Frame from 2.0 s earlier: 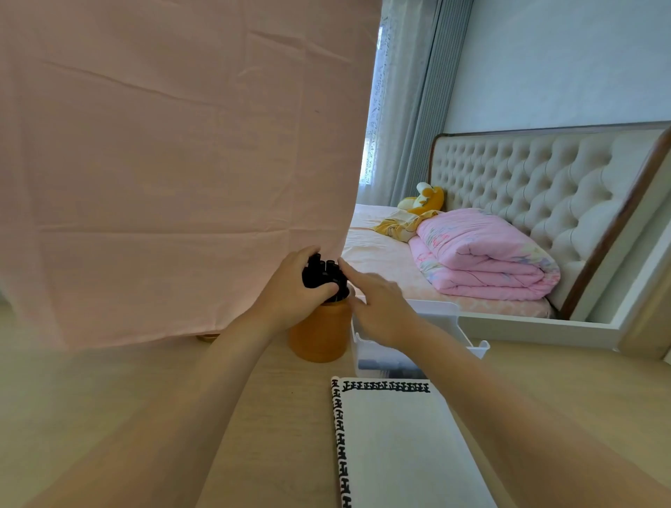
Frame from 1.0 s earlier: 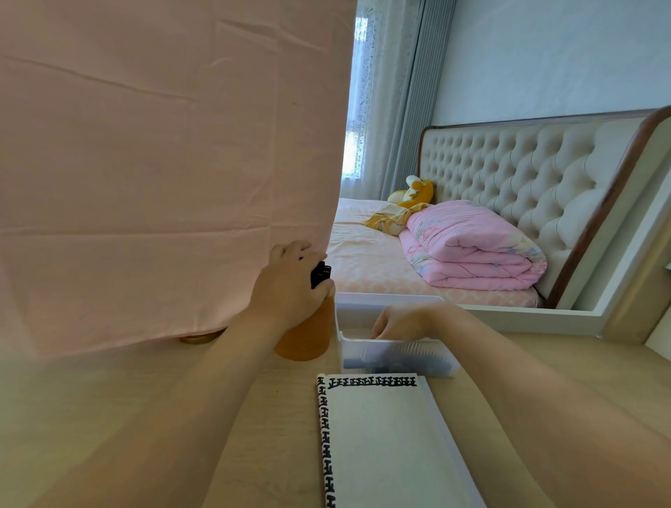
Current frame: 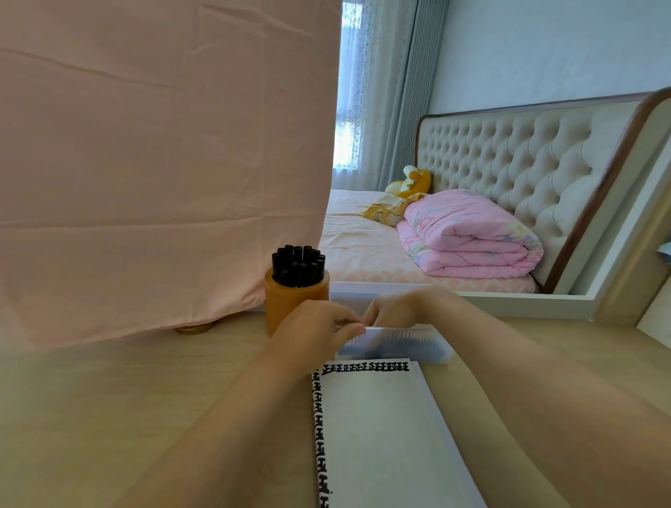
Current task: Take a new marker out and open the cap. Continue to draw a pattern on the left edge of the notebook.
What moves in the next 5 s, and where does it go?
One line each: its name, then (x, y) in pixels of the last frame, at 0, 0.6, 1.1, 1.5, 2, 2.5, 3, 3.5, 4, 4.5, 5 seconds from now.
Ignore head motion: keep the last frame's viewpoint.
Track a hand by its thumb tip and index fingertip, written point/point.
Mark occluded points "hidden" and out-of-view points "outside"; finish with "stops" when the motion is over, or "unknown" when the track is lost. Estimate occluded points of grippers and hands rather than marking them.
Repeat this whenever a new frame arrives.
black marker: hidden (357, 303) (363, 331) (376, 355) (345, 369) (341, 362) (359, 363) (359, 354) (385, 342) (367, 367) (365, 368)
black marker cap: hidden hidden (396, 316) (353, 322) (327, 368) (321, 362) (289, 351) (274, 376) hidden hidden hidden
left hand: (366, 326)/(367, 327) (360, 302)/(365, 281) (334, 349)/(344, 338) (316, 351)/(320, 330) (328, 370)/(337, 362) (329, 365)/(327, 364) (294, 353)/(300, 349) (294, 369)/(294, 355) (334, 390)/(319, 349) stops
right hand: (359, 344)/(357, 344) (372, 300)/(359, 297) (374, 336)/(371, 323) (362, 337)/(349, 342) (341, 368)/(341, 383) (332, 360)/(324, 361) (349, 362)/(357, 391) (361, 343)/(334, 345) (359, 334)/(348, 339) (337, 374)/(344, 383) (334, 374)/(343, 382)

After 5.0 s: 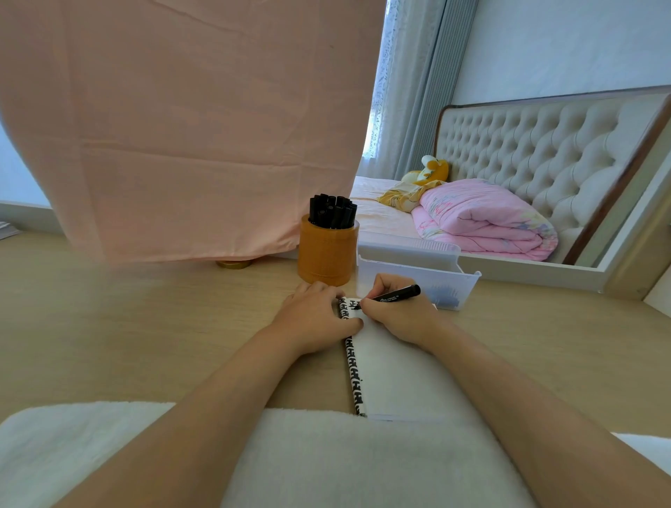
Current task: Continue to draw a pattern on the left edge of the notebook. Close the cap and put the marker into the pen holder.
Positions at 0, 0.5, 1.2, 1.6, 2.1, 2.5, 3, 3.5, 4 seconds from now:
black marker: (391, 296) (392, 297) (397, 293) (402, 277) (370, 282) (375, 282) (370, 286) (357, 281) (381, 214)
black marker cap: hidden hidden hidden hidden (316, 282) (336, 282) (348, 282) (352, 280) (391, 185)
left hand: (362, 317)/(348, 288) (362, 316)/(348, 287) (361, 316)/(347, 286) (328, 286)/(332, 271) (317, 284)/(324, 278) (335, 283)/(347, 275) (350, 278)/(355, 292) (351, 274)/(360, 275) (327, 301)/(328, 292)
right hand: (362, 301)/(371, 305) (363, 302)/(372, 306) (367, 300)/(377, 304) (381, 280)/(365, 267) (375, 284)/(370, 272) (375, 278)/(367, 277) (366, 288)/(363, 287) (365, 276)/(361, 291) (380, 205)/(380, 201)

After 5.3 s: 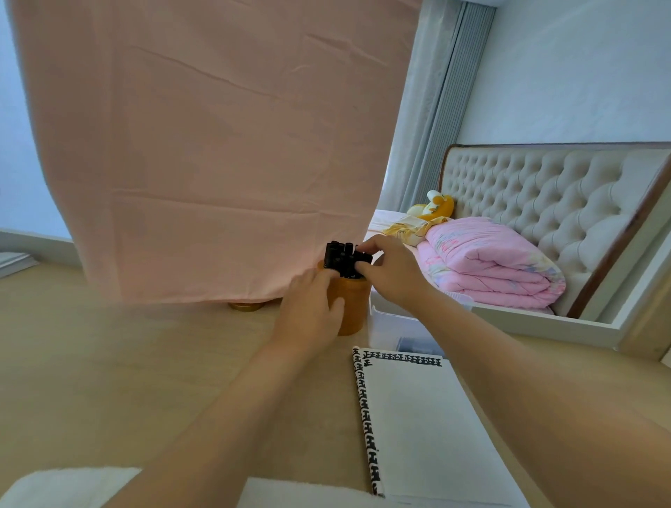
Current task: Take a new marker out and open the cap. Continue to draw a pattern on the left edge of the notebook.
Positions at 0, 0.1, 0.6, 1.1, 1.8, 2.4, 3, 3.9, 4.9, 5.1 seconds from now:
black marker: hidden hidden hidden hidden (403, 304) (416, 329) (394, 335) (391, 341) (401, 323) (413, 327)
black marker cap: hidden hidden hidden hidden hidden (442, 310) (386, 330) (373, 337) (330, 354) (338, 352)
left hand: (338, 295)/(337, 270) (338, 270)/(334, 246) (366, 252)/(363, 239) (402, 313)/(410, 307) (398, 300)/(402, 294) (384, 345)/(391, 338) (384, 340)/(395, 309) (376, 339)/(380, 341) (342, 353)/(340, 349) (357, 342)/(355, 333)
right hand: (359, 262)/(357, 248) (367, 259)/(366, 244) (407, 334)/(404, 332) (413, 326)/(411, 330) (410, 311)/(408, 303) (422, 324)/(420, 320) (401, 332)/(391, 350) (388, 342)/(389, 359) (416, 325)/(396, 312) (422, 321)/(395, 311)

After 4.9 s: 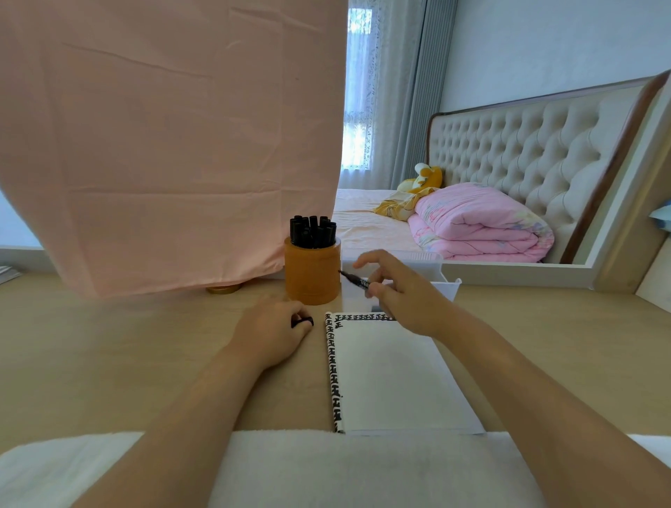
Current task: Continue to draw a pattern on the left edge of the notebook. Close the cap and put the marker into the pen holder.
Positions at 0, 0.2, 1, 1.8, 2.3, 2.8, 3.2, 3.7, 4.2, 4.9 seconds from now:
black marker: (360, 282) (370, 283) (379, 306) (378, 313) (381, 309) (382, 309) (382, 296) (372, 311) (360, 296) (353, 297)
black marker cap: (302, 322) (308, 318) hidden hidden hidden hidden hidden (302, 312) (321, 298) (338, 297)
left hand: (313, 319)/(311, 316) (324, 306)/(324, 300) (345, 330)/(334, 300) (344, 331)/(339, 305) (344, 331)/(338, 304) (345, 331)/(339, 305) (323, 302)/(330, 289) (305, 311)/(309, 306) (324, 300)/(332, 291) (338, 297)/(348, 301)
right hand: (375, 282)/(352, 271) (379, 277)/(350, 269) (351, 313)/(360, 317) (350, 316)/(362, 318) (350, 314)/(362, 317) (353, 316)/(366, 318) (359, 304)/(348, 297) (362, 302)/(359, 303) (360, 295)/(352, 290) (349, 298)/(340, 302)

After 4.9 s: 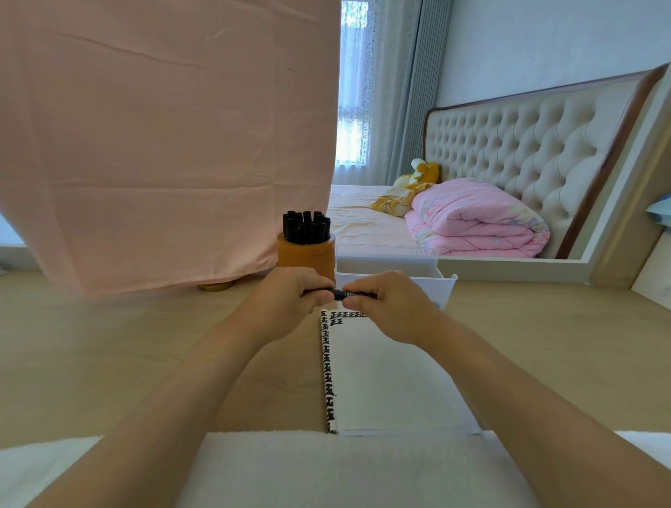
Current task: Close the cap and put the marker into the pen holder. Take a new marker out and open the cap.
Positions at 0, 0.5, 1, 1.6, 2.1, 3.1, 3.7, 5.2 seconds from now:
black marker: (347, 294) (338, 296) (347, 217) (328, 201) (325, 206) (320, 219) hidden hidden
black marker cap: (331, 294) (329, 292) (358, 193) (331, 180) (327, 191) (319, 218) hidden hidden
left hand: (332, 293)/(342, 298) (324, 296)/(331, 279) (297, 242)/(285, 212) (314, 232)/(297, 196) (322, 234)/(304, 197) (326, 227)/(315, 195) (326, 209)/(328, 214) (352, 257)/(348, 224)
right hand: (343, 295)/(334, 299) (348, 291)/(342, 304) (345, 210)/(347, 206) (325, 195)/(325, 190) (321, 208)/(323, 199) (325, 211)/(318, 228) (363, 269)/(379, 283) (379, 229)/(373, 235)

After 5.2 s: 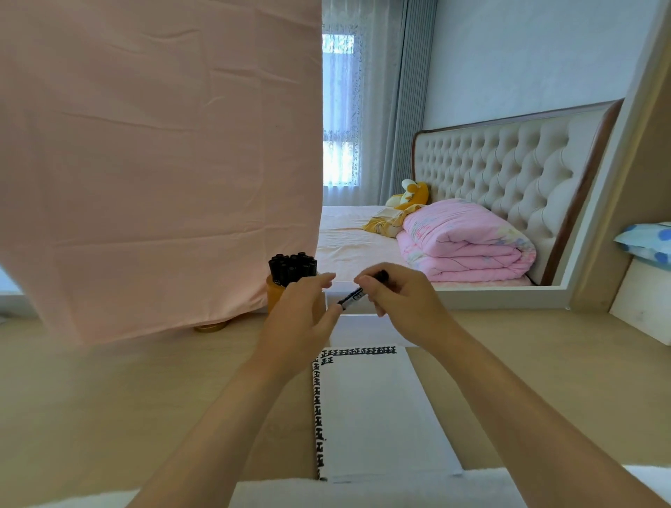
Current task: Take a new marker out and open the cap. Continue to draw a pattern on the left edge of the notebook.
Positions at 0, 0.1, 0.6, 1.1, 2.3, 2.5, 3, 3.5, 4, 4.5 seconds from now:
black marker: (362, 291) (354, 306) (343, 339) (338, 342) (357, 327) (362, 322) (364, 338) (363, 346) stops
black marker cap: hidden (327, 317) (314, 339) (321, 342) (290, 358) (299, 356) hidden hidden hidden hidden
left hand: (337, 303)/(333, 271) (332, 317)/(329, 288) (323, 344)/(327, 336) (327, 342)/(331, 348) (298, 351)/(300, 346) (314, 354)/(311, 335) (329, 371)/(316, 337) stops
right hand: (361, 278)/(356, 284) (366, 291)/(359, 296) (358, 339)/(350, 333) (342, 341)/(342, 348) (362, 323)/(334, 317) (354, 336)/(331, 312) (342, 350)/(345, 352) (340, 354)/(347, 359) stops

